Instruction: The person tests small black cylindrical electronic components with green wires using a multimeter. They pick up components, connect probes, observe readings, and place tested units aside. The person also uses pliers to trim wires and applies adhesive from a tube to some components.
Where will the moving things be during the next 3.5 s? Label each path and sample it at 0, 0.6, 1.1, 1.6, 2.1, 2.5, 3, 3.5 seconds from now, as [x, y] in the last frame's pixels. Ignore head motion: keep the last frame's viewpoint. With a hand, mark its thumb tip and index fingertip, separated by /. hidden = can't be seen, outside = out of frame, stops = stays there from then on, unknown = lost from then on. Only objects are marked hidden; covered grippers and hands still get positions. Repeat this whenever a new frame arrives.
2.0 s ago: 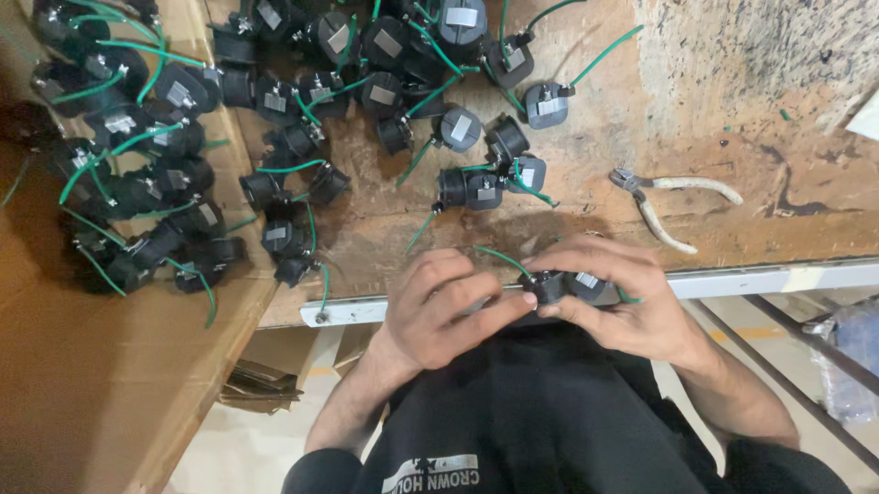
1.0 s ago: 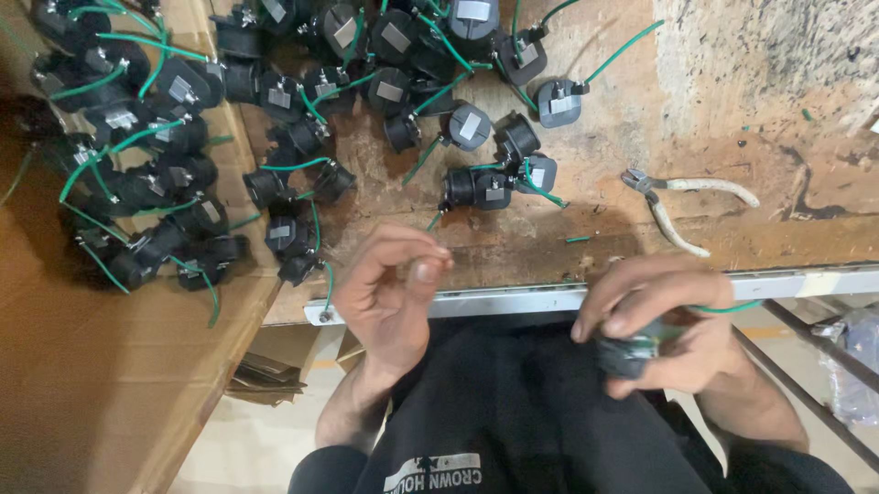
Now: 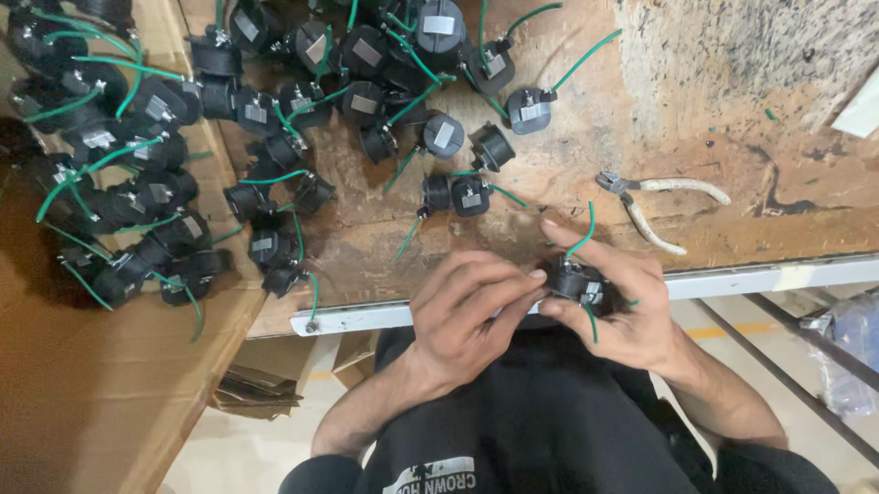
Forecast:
black component with green wire: [599, 294] [622, 307] [604, 295] [581, 287] [592, 290] [599, 288] [599, 292] [593, 286]
black component with green wire: [567, 279] [582, 299] hidden hidden hidden hidden hidden hidden
black component with green wire: [470, 196] [470, 196] [471, 194] [525, 266] [546, 281] [558, 277] [558, 279] [549, 270]
left hand: [540, 288]/[539, 270] [534, 311]/[531, 304] [464, 231]/[475, 187] [546, 284]/[500, 228] [542, 304]/[525, 250] [540, 294]/[545, 270] [529, 286]/[538, 268] [526, 285]/[534, 265]
right hand: [546, 306]/[557, 231] [567, 324]/[549, 268] [548, 312]/[559, 297] [543, 277]/[557, 247] [550, 303]/[561, 258] [557, 292]/[566, 252] [551, 297]/[565, 258] [541, 281]/[567, 264]

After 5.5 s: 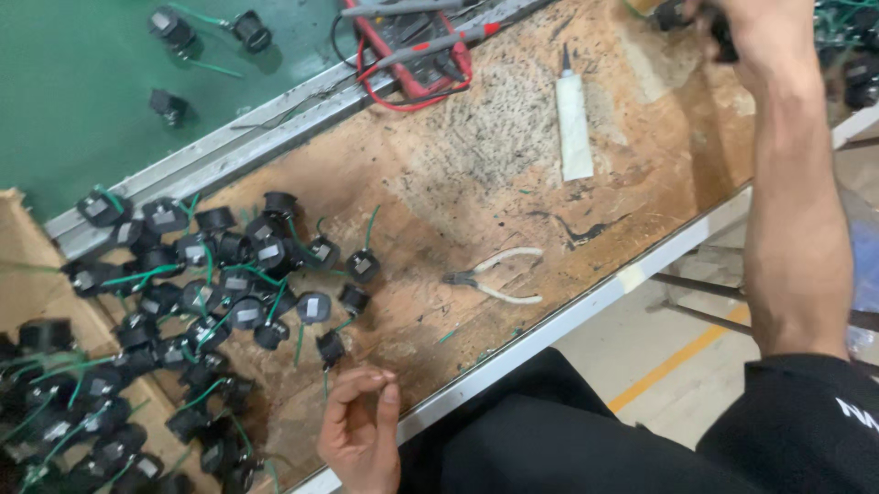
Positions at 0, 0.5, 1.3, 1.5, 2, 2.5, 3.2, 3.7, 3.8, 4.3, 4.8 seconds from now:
black component with green wire: [363, 265] [363, 265] [419, 277] [442, 271] [442, 271] [442, 271] [442, 271] [435, 262] [436, 262] [456, 272] [459, 294]
pliers with white handles: [494, 277] [494, 277] [494, 277] [494, 277] [494, 277] [494, 277] [499, 271] [481, 269] [484, 268] [503, 263] [519, 258]
left hand: [392, 388]/[379, 382] [379, 392]/[366, 393] [338, 404]/[284, 410] [329, 402]/[289, 411] [319, 407]/[291, 416] [321, 404]/[301, 410] [349, 388]/[266, 388] [394, 341]/[316, 309] [399, 347]/[324, 312] [588, 460]/[563, 434] outside

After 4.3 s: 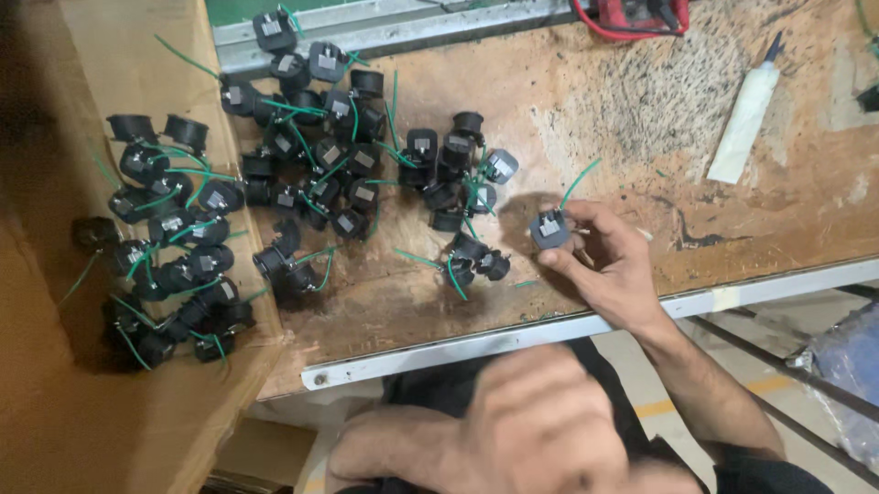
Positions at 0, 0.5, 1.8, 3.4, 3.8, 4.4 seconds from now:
black component with green wire: [549, 229] [543, 251] [575, 281] [598, 276] [583, 273] [557, 267]
black component with green wire: [494, 263] [494, 263] [494, 263] [537, 256] [551, 255] hidden
black component with green wire: [467, 248] [467, 248] [467, 248] [467, 248] [467, 248] [494, 246]
left hand: [621, 446]/[606, 414] outside outside unknown
right hand: [543, 252]/[553, 208] [535, 271]/[541, 232] [534, 296]/[541, 271] [553, 289]/[567, 252] [576, 320]/[581, 264] [525, 300]/[526, 251]

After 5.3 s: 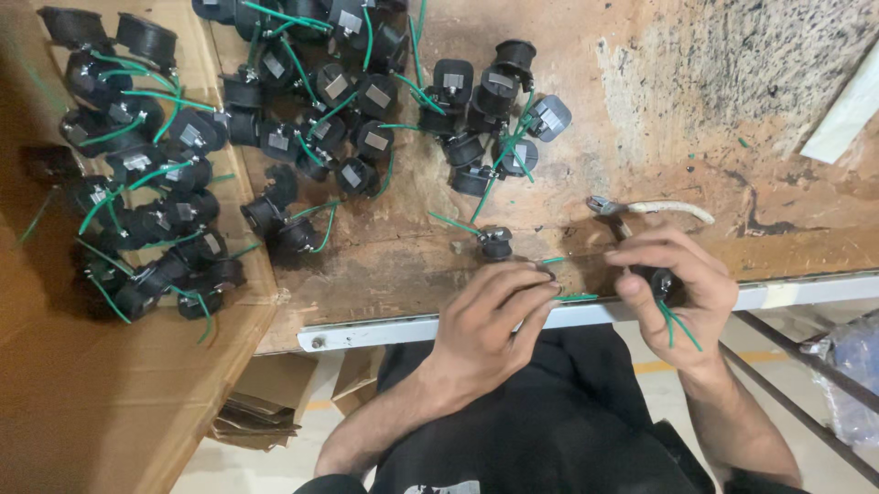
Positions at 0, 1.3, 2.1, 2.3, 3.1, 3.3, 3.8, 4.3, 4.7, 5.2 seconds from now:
black component with green wire: [662, 283] [585, 296] hidden hidden hidden hidden hidden hidden hidden hidden
black component with green wire: [496, 246] [534, 292] hidden hidden hidden hidden hidden hidden hidden hidden
black component with green wire: [471, 180] [471, 180] [552, 285] [592, 304] [600, 260] [595, 256] [609, 253] [609, 252] [603, 249] [595, 250]
black component with green wire: [463, 148] [463, 148] [463, 148] [463, 148] [537, 264] [550, 269] [571, 279] [566, 278] stops
black component with green wire: [516, 156] [516, 156] [516, 156] [516, 156] [516, 156] [516, 156] [516, 156] [522, 200] [545, 242] [567, 254]
left hand: [550, 304]/[551, 288] [542, 314]/[530, 261] [550, 312]/[529, 265] [527, 301]/[501, 263] [550, 279]/[521, 230] [570, 289]/[536, 235] [538, 182]/[492, 157] [543, 196]/[511, 180] [536, 257]/[520, 215] [568, 284]/[562, 222]
right hand: [615, 271]/[620, 252] [549, 316]/[545, 276] [566, 301]/[564, 261] [629, 313]/[589, 280] [636, 239]/[573, 249] [628, 239]/[559, 241] [638, 230]/[579, 233] [641, 233]/[580, 236] [637, 227]/[571, 229] [628, 227]/[551, 222]

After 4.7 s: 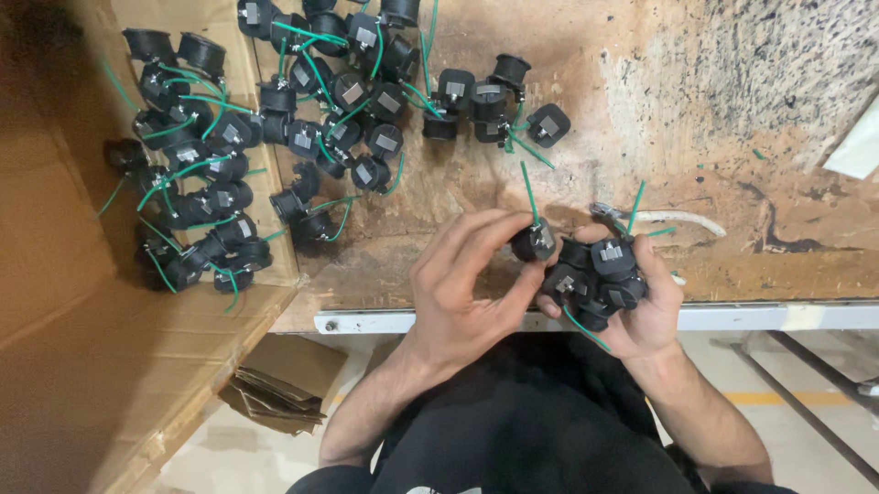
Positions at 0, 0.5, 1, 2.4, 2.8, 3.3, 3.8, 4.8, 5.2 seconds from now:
black component with green wire: [613, 257] [606, 257] [626, 254] [624, 250] [627, 245] [629, 245] [633, 247] [629, 244] [626, 245]
black component with green wire: [533, 242] [566, 257] [582, 251] [580, 242] [581, 233] [581, 228] [590, 235] [587, 231] [586, 226]
black component with green wire: [547, 125] [547, 125] [530, 185] [553, 262] [547, 251] [551, 252] stops
black component with green wire: [489, 96] [489, 96] [489, 96] [489, 96] [487, 139] [534, 252] hidden hidden hidden
black component with green wire: [489, 129] [489, 129] [489, 129] [489, 129] [489, 129] [489, 129] [496, 143] [509, 169] [528, 190]
left hand: [537, 259]/[520, 217] [567, 287]/[560, 226] [540, 209]/[537, 170] [573, 284]/[536, 231] [500, 204]/[495, 151] [548, 277]/[530, 218] [527, 192]/[558, 134] [506, 188]/[490, 185] [489, 196]/[455, 198]
right hand: [654, 238]/[585, 236] [644, 237]/[567, 228] [664, 230]/[599, 229] [670, 232]/[610, 213] [673, 229]/[607, 204] [673, 230]/[608, 215] [679, 223]/[614, 213] [674, 222]/[589, 200] [669, 221]/[586, 207]

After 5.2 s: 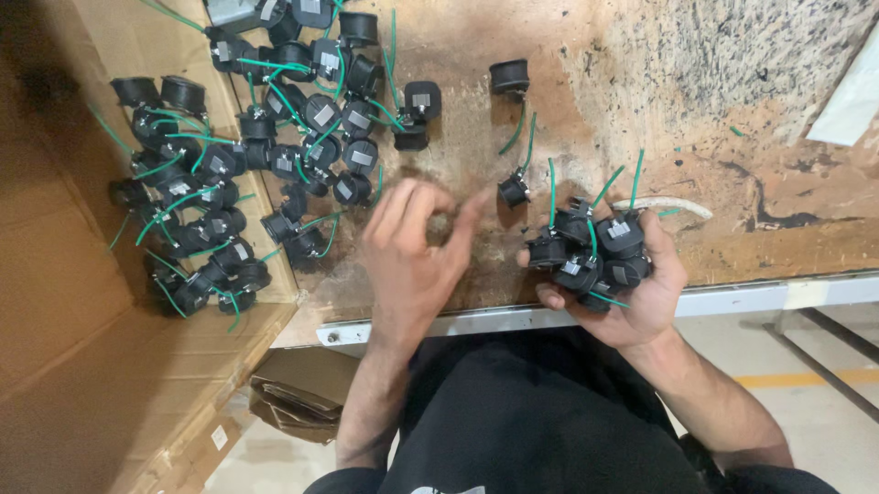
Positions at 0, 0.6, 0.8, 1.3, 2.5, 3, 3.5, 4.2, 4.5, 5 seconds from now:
black component with green wire: [545, 251] [546, 246] [546, 242] [546, 232] [554, 234] [551, 231] [548, 228] [544, 229] stops
black component with green wire: [514, 189] [496, 219] [524, 269] [541, 274] hidden hidden hidden hidden hidden hidden
black component with green wire: [508, 78] [508, 78] [508, 78] [511, 97] [493, 270] [528, 266] [540, 265] [537, 264] stops
black component with green wire: [422, 100] [422, 100] [422, 100] [422, 100] [422, 100] [422, 100] [422, 100] [422, 100] [443, 103] [481, 179]
left hand: [476, 199]/[443, 203] [506, 242]/[487, 196] [528, 292]/[513, 235] [506, 161]/[536, 71] [549, 279]/[487, 231] [574, 290]/[524, 244] [753, 439]/[706, 441] [499, 209]/[471, 173] [460, 162]/[442, 104] [478, 201]/[473, 149]
right hand: [661, 207]/[576, 200] [660, 204]/[583, 195] [654, 206]/[577, 181] [664, 202]/[591, 191] [677, 205]/[565, 202] [672, 209]/[584, 188] [676, 201]/[560, 196] [670, 200]/[583, 184] [669, 209]/[589, 185] [661, 205]/[575, 180]

